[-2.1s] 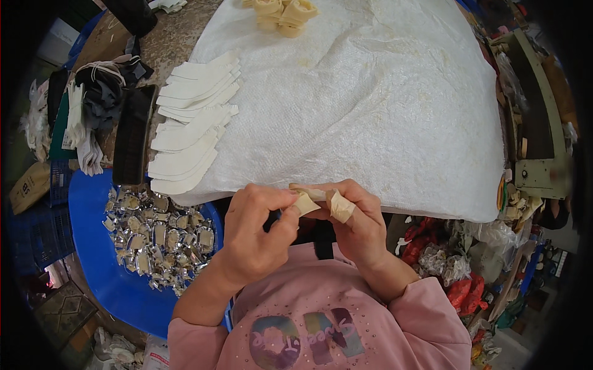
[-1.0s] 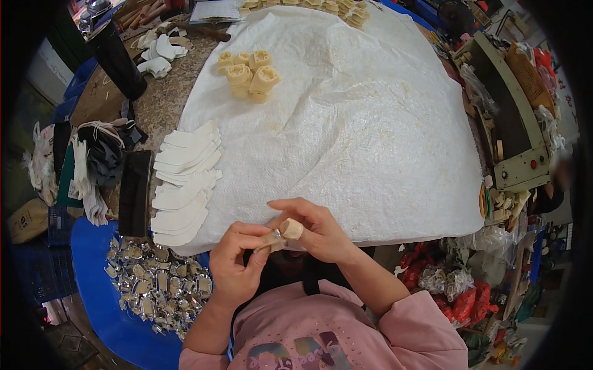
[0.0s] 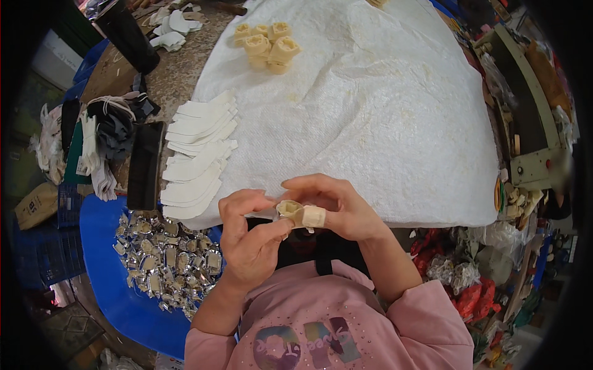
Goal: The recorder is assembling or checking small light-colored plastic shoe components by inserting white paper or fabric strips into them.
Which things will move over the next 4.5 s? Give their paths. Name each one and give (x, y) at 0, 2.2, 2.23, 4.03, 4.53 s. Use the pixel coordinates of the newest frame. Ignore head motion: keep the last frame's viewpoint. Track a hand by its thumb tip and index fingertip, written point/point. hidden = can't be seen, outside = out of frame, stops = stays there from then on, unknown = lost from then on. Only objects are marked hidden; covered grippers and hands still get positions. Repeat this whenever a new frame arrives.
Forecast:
beige shoe heel with silver wrap: (290, 213) (288, 209) (289, 211) (182, 225) (163, 217)
left hand: (290, 226)/(285, 224) (299, 225)/(273, 182) (299, 226)/(276, 185) (201, 225)/(174, 215) (157, 239)/(138, 227)
right hand: (298, 221)/(286, 191) (299, 211)/(294, 198) (303, 205)/(296, 198) (371, 369)/outside (248, 145)/(243, 140)

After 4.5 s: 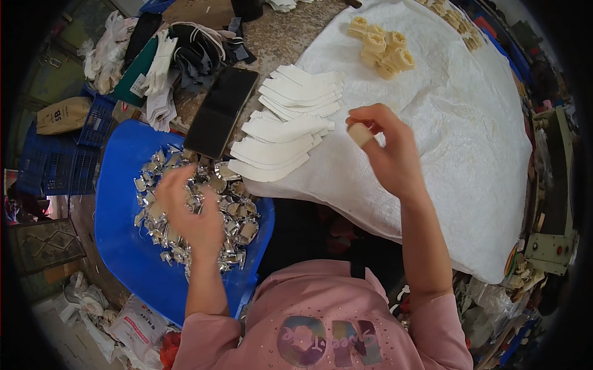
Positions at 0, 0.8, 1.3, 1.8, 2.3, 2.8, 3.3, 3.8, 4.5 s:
beige plastic shoe heel: (400, 59) (400, 59) (400, 59) (399, 59) (429, 71) (427, 103) (421, 143) (397, 165) (438, 196)
beige plastic shoe heel: (392, 66) (392, 66) (392, 66) (391, 65) (419, 67) (417, 99) (411, 141) (395, 173) (398, 168)
short stack of beige shoe heels: (385, 72) (385, 72) (385, 72) (385, 70) (403, 66) (384, 124) (383, 140) stops
curved white strip with silver face: hidden (290, 112) (324, 165) (349, 159) (351, 165) (355, 150) (334, 146) (340, 152) (346, 181)
left hand: (204, 190)/(189, 170) (319, 178)/(319, 146) (319, 174)/(332, 154) (350, 161)/(361, 149) (357, 165)/(367, 147) (356, 155)/(372, 136) (341, 145)/(354, 132) (340, 157)/(361, 149) (331, 176)/(350, 167)
right hand: (356, 133)/(352, 125) (314, 99)/(309, 101) (377, 162)/(373, 163) (387, 82)/(411, 48) (405, 81)/(429, 62) (380, 168)/(389, 131) (402, 151)/(421, 127) (404, 183)/(409, 155) (439, 204)/(445, 183)

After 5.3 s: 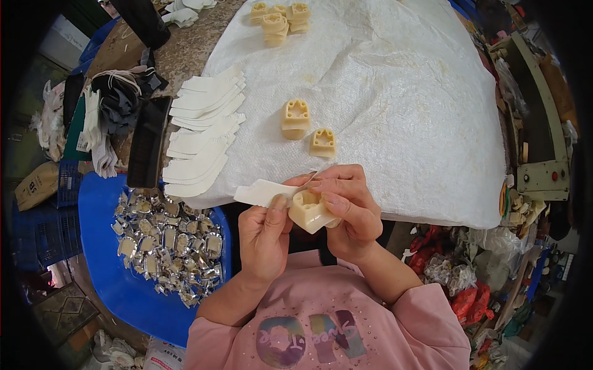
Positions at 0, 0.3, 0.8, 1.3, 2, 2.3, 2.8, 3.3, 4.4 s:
beige plastic shoe heel: (311, 210) (310, 205) (301, 192) (304, 186) (312, 216) (309, 210) (293, 212) (311, 203) (302, 201)
curved white strip with silver face: (281, 193) (281, 196) (283, 188) (292, 188) (301, 215) (304, 214) (312, 192) (314, 201) (297, 196)
left hand: (276, 199)/(300, 179) (277, 204)/(299, 181) (266, 196)/(275, 186) (291, 205)/(289, 186) (310, 210)/(299, 209) (310, 216)/(302, 213) (294, 221)/(289, 219) (300, 221)/(302, 220) (298, 205)/(293, 193)
right hand: (315, 207)/(321, 199) (315, 202)/(317, 194) (316, 204)/(312, 196) (316, 201)/(308, 193) (318, 223)/(311, 218) (313, 222)/(308, 214) (324, 202)/(314, 194) (329, 206)/(309, 194) (309, 198)/(306, 188)

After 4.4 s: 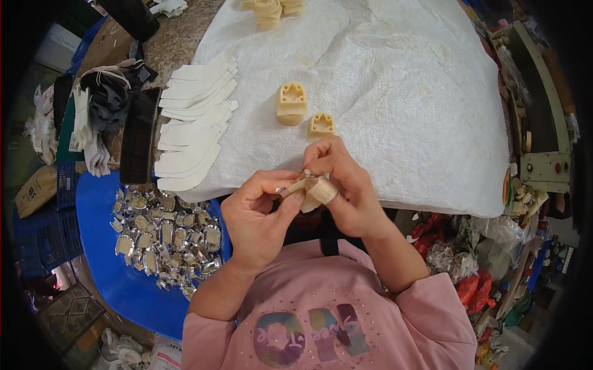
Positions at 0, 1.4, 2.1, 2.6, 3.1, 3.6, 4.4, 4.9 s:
beige plastic shoe heel: (300, 191) (308, 210) (287, 197) (290, 188) (303, 205) (304, 205) (257, 197) (121, 246)
curved white strip with silver face: (296, 185) (303, 196) (285, 193) (289, 185) (296, 218) (306, 219) (259, 181) (115, 239)
left hand: (297, 194)/(292, 182) (291, 203)/(297, 160) (283, 198)/(274, 158) (303, 224)/(262, 142) (298, 211)/(298, 178) (319, 209)/(294, 183) (281, 196)/(245, 182) (128, 237)/(107, 233)
right hand: (309, 188)/(306, 176) (309, 189)/(294, 185) (300, 208)/(280, 181) (298, 194)/(300, 169) (312, 183)/(308, 188) (320, 181)/(302, 182) (278, 188)/(267, 167) (239, 134)/(230, 120)

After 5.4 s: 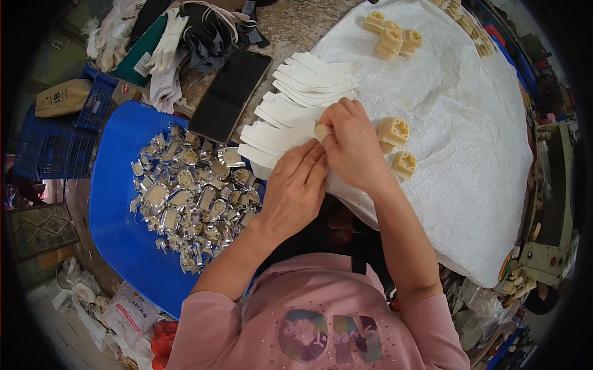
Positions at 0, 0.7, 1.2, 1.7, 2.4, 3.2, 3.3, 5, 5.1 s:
curved white strip with silver face: hidden hidden (298, 20) (310, 132) (396, 247) (356, 219) (356, 220) (347, 167) (350, 165)
curved white strip: hidden hidden (327, 1) (322, 106) (403, 240) (367, 194) (368, 195) hidden hidden
left hand: (318, 178)/(326, 156) (313, 179)/(322, 164) (307, 170)/(323, 156) (291, 159)/(295, 139) (291, 128)/(290, 113) (348, 169)/(357, 175) (349, 170)/(358, 176) (346, 173)/(362, 162) (337, 167)/(356, 157)
right hand: (327, 135)/(327, 127) (320, 126)/(312, 110) (383, 34)/(398, 21) (365, 131)/(375, 118) (435, 204)/(448, 199) (390, 231)/(410, 242) (392, 233)/(412, 245) (416, 185)/(432, 164) (416, 181)/(429, 161)

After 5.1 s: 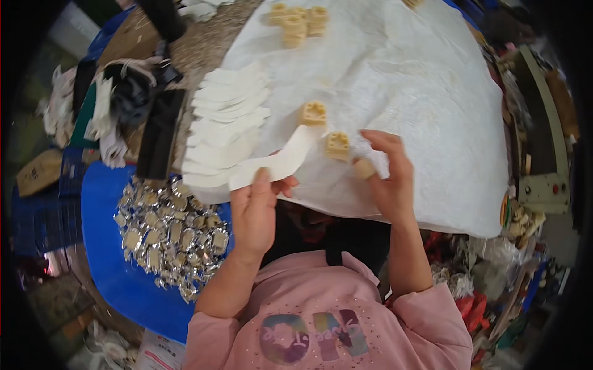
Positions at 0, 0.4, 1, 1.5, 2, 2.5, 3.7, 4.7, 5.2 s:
beige plastic shoe heel: (337, 145) (367, 131) (329, 207) (321, 196) (313, 189) (321, 182) (305, 195) (340, 222) (326, 197)
curved white strip with silver face: (278, 165) (307, 159) (302, 189) (293, 191) (297, 188) (310, 187) (325, 178) (346, 223) (327, 188)
left hand: (263, 171)/(283, 154) (290, 162)/(305, 150) (286, 192)/(311, 176) (294, 199)/(315, 174) (288, 193)/(294, 183) (301, 197)/(309, 177) (300, 206)/(300, 210) (332, 226)/(323, 232) (318, 197)/(311, 189)
right hand: (362, 158)/(368, 134) (369, 147)/(371, 127) (331, 201)/(343, 195) (326, 192)/(336, 186) (334, 203)/(329, 199) (340, 193)/(332, 187) (339, 205)/(341, 187) (345, 222)/(333, 190) (346, 180)/(336, 157)

